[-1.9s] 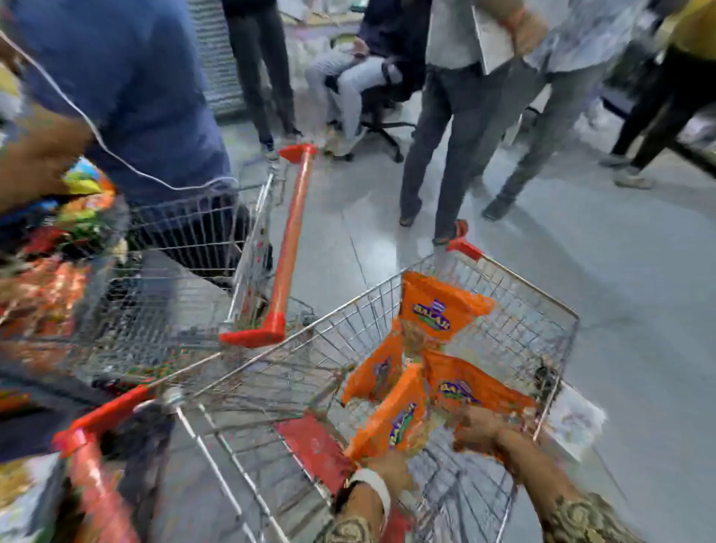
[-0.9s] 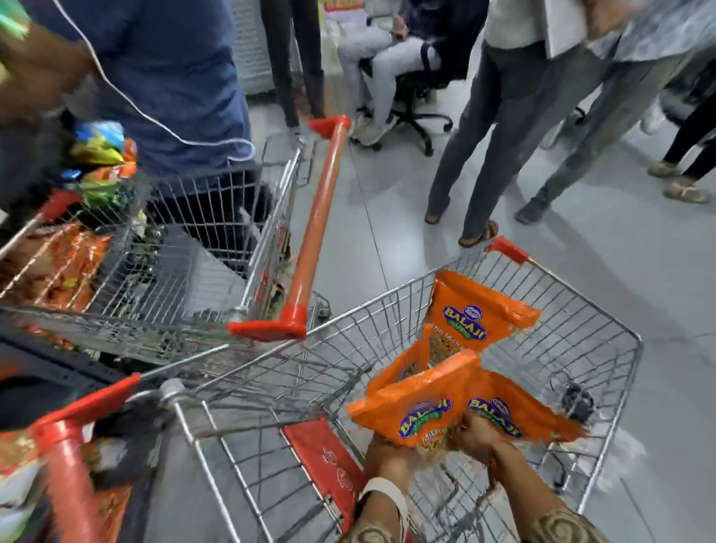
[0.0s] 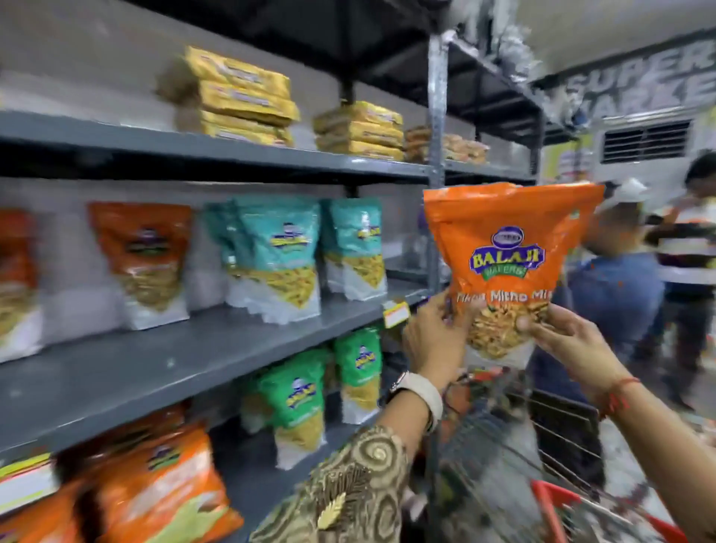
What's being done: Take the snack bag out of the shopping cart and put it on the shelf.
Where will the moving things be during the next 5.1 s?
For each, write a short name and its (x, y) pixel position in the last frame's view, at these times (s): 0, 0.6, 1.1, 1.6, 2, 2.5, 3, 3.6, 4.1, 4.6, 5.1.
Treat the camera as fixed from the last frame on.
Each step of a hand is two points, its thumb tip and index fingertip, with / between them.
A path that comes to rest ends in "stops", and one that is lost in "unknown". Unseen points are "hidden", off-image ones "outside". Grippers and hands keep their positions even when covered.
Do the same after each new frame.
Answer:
orange Balaji snack bag: (506, 272) (30, 271) outside outside outside stops
orange Balaji snack bag: (526, 470) (526, 470) (526, 470) (526, 470) (526, 470) (526, 470) (526, 470) outside outside outside (402, 236)
left hand: (471, 295)/(450, 293) outside outside outside (145, 239)/(125, 233) outside outside outside outside outside (435, 322)/(401, 294)
right hand: (501, 324)/(498, 314) (79, 324)/(75, 316) outside outside (189, 243)/(211, 226) outside outside outside outside outside (466, 304)/(425, 256)

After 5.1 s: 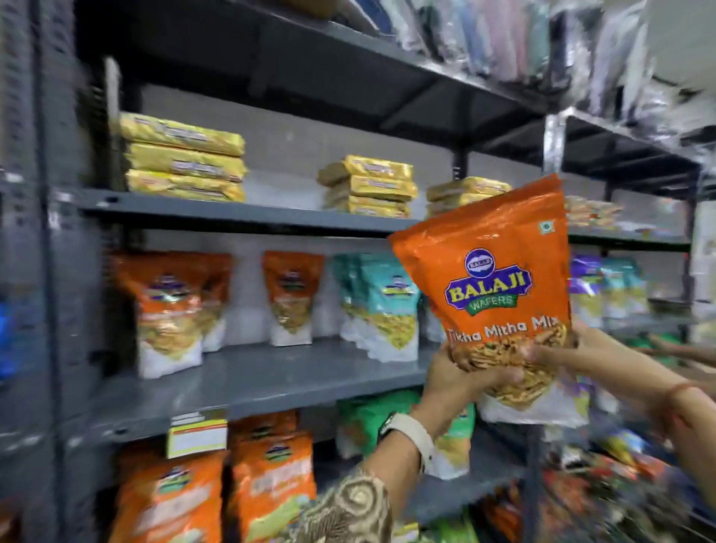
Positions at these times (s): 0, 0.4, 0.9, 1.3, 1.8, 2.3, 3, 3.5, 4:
orange Balaji snack bag: (498, 302) (316, 296) (302, 298) stops
left hand: (520, 382)/(490, 352) (322, 346)/(305, 325) (307, 324)/(292, 308) (302, 328)/(295, 314) (299, 321)/(290, 304) (523, 392)/(512, 370) outside outside outside
right hand: (536, 367)/(513, 324) (321, 342)/(331, 320) (306, 324)/(310, 311) (306, 323)/(315, 313) (319, 318)/(346, 302) (566, 393)/(587, 364) outside outside outside

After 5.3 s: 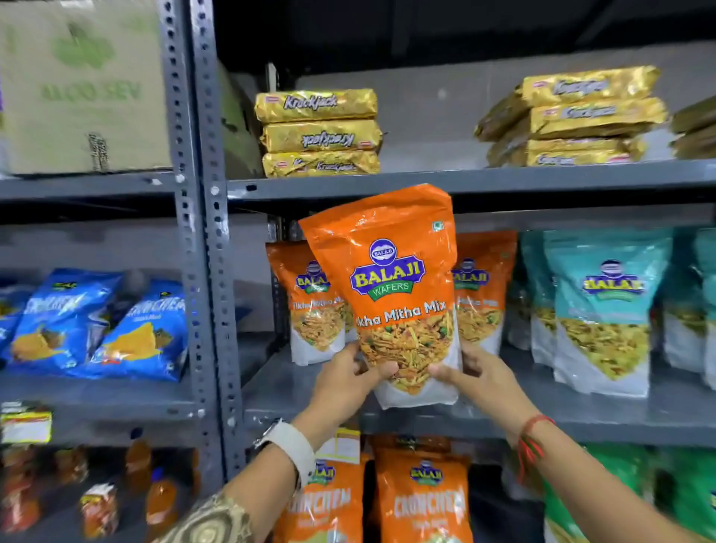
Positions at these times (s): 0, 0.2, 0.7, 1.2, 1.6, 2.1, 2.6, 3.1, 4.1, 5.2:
orange Balaji snack bag: (394, 297) (376, 296) (393, 300) (382, 297) stops
left hand: (394, 361)/(383, 345) (373, 342)/(361, 327) (379, 336)/(372, 325) (389, 298)/(368, 281) outside/(665, 292) unknown
right hand: (421, 367)/(425, 354) (390, 345)/(400, 343) (392, 344)/(412, 350) (425, 327)/(454, 308) outside unknown

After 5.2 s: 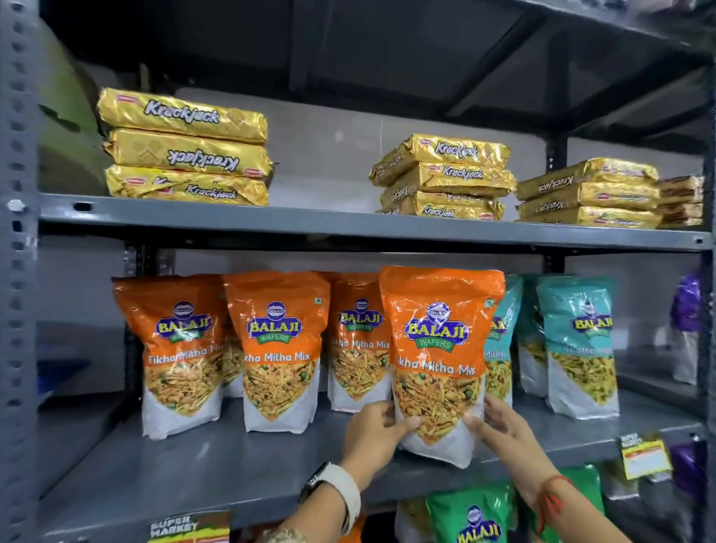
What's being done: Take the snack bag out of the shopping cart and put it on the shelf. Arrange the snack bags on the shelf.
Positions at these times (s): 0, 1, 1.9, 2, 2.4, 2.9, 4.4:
orange Balaji snack bag: (177, 353) (177, 353) (177, 353) (177, 353) (186, 343) (206, 343) (184, 337)
orange Balaji snack bag: (277, 349) (277, 349) (277, 349) (277, 349) (277, 349) (277, 349) (257, 333)
left hand: (424, 420)/(413, 420) (427, 382)/(396, 368) (153, 373)/(111, 374) (155, 382)/(125, 384) (154, 383)/(155, 384) (185, 376)/(190, 379) (249, 379)/(231, 378)
right hand: (463, 417)/(466, 394) (502, 354)/(519, 341) (217, 352)/(219, 330) (202, 383)/(206, 362) (177, 403)/(207, 379) (187, 395)/(205, 376) (267, 410)/(281, 382)

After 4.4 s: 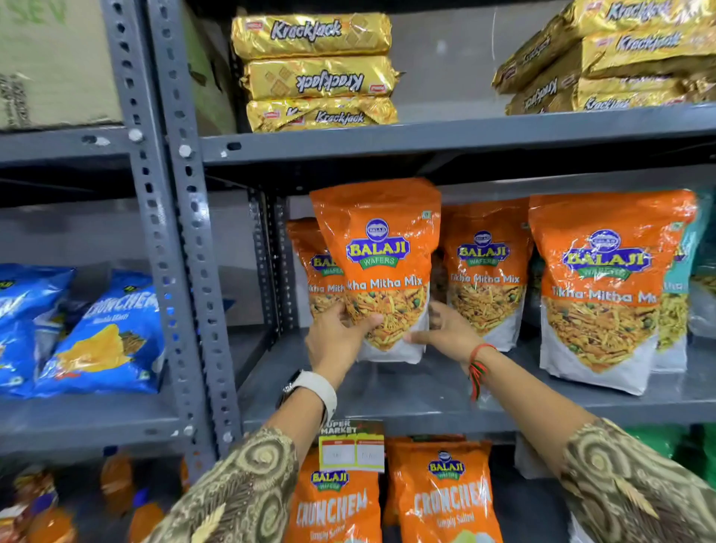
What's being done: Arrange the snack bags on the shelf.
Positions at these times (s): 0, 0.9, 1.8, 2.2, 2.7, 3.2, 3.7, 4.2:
orange Balaji snack bag: (486, 275) (486, 275) (480, 278) (475, 278) (453, 279) (456, 275) stops
orange Balaji snack bag: (380, 270) (335, 297) stops
orange Balaji snack bag: (604, 289) (604, 289) (604, 289) (604, 289) (604, 289) (604, 289) (604, 289) (585, 287)
left hand: (380, 313)/(361, 313) (333, 338)/(312, 339) (478, 321)/(452, 311) (477, 319)/(449, 313) (464, 322)/(434, 321) (461, 309)/(441, 309) (571, 348)/(529, 326) (594, 373)/(537, 347)
right hand: (397, 343)/(406, 318) (350, 365)/(362, 341) (493, 335)/(509, 326) (479, 335)/(502, 318) (468, 337)/(484, 318) (473, 322)/(494, 299) (622, 312)/(652, 282) (622, 378)/(633, 385)

